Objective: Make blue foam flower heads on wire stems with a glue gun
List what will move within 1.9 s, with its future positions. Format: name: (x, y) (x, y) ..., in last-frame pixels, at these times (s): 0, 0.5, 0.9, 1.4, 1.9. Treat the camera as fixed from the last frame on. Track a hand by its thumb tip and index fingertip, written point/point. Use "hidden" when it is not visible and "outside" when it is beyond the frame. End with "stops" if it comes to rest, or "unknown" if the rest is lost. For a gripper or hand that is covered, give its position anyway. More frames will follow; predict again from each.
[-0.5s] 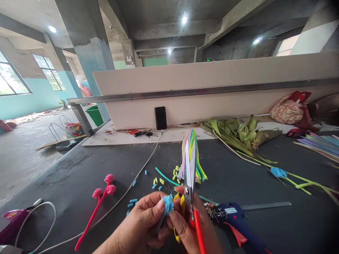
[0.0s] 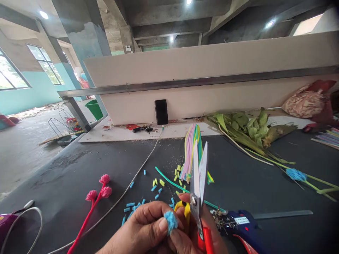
blue pipe-cleaner flower with stem: (171, 222) (172, 227) (168, 210) (151, 193) (140, 194)
scissors with red and yellow handles: (199, 213) (203, 213) (206, 212) (190, 205) (181, 203)
left hand: (170, 218)/(175, 227) (174, 233)/(176, 229) (168, 218)/(171, 210) (152, 204)/(156, 184) (145, 209)/(144, 192)

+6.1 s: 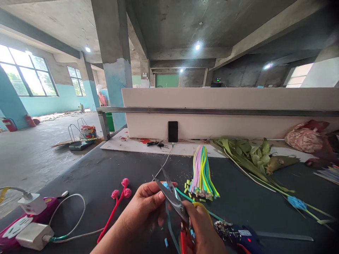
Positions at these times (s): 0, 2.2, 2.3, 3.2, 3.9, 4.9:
blue pipe-cleaner flower with stem: (166, 188) (175, 194) (175, 192) (174, 184) (172, 193) (175, 188)
scissors with red and yellow handles: (183, 214) hidden (247, 191) stops
left hand: (166, 193)/(174, 187) (174, 203)/(172, 205) (173, 201)/(172, 201) (165, 184)/(165, 189) (171, 191)/(166, 196) (172, 192)/(171, 186)
right hand: (191, 231)/(180, 202) (213, 172)/(215, 168) (192, 183)/(194, 189) (173, 187)/(170, 182) (170, 196)/(167, 197) (171, 192)/(169, 188)

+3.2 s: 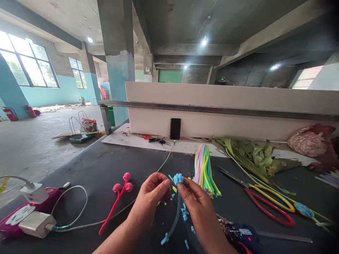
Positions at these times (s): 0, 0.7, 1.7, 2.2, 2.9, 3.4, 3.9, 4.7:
blue pipe-cleaner flower with stem: (179, 181) (176, 190) (180, 185) (180, 186) (175, 183) (179, 182) (176, 186) (175, 185)
left hand: (169, 181)/(169, 185) (176, 188)/(170, 193) (177, 189)/(175, 183) (179, 194)/(177, 190) (174, 186)/(179, 187) (169, 186)/(167, 182) (169, 189)/(168, 193) (174, 186)/(170, 179)
right hand: (178, 184)/(174, 179) (174, 193)/(171, 194) (176, 189)/(173, 185) (184, 184)/(180, 193) (183, 183)/(175, 192) (181, 187)/(179, 187) (176, 191)/(177, 191) (175, 190)/(176, 188)

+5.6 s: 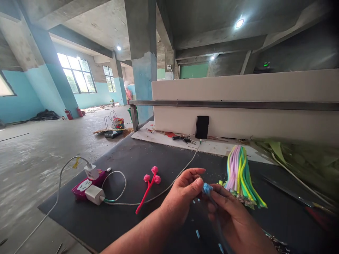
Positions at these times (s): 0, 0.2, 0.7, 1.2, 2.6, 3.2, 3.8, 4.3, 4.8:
pink three-bud flower sprig with red stem: (149, 187) (149, 187) (149, 187) (149, 187) (149, 187) (149, 187) (149, 187) (149, 187) (155, 177)
left hand: (205, 181)/(206, 174) (204, 180)/(210, 179) (209, 186)/(213, 190) (214, 192)/(212, 186) (214, 197)/(207, 200) (217, 198)/(208, 202) (212, 191)/(203, 195) (212, 192)/(201, 190) (160, 183)/(157, 181)
right hand: (211, 191)/(212, 188) (213, 191)/(212, 188) (215, 194)/(214, 192) (213, 191)/(219, 185) (214, 191)/(208, 190) (215, 189)/(211, 193) (212, 190)/(208, 190) (209, 190)/(209, 190) (214, 186)/(214, 186)

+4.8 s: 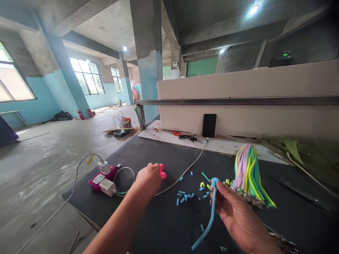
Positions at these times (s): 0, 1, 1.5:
pink three-bud flower sprig with red stem: (160, 174) (187, 178) (192, 181)
left hand: (166, 179)/(163, 177) (191, 171)/(187, 173) (193, 177)/(200, 175)

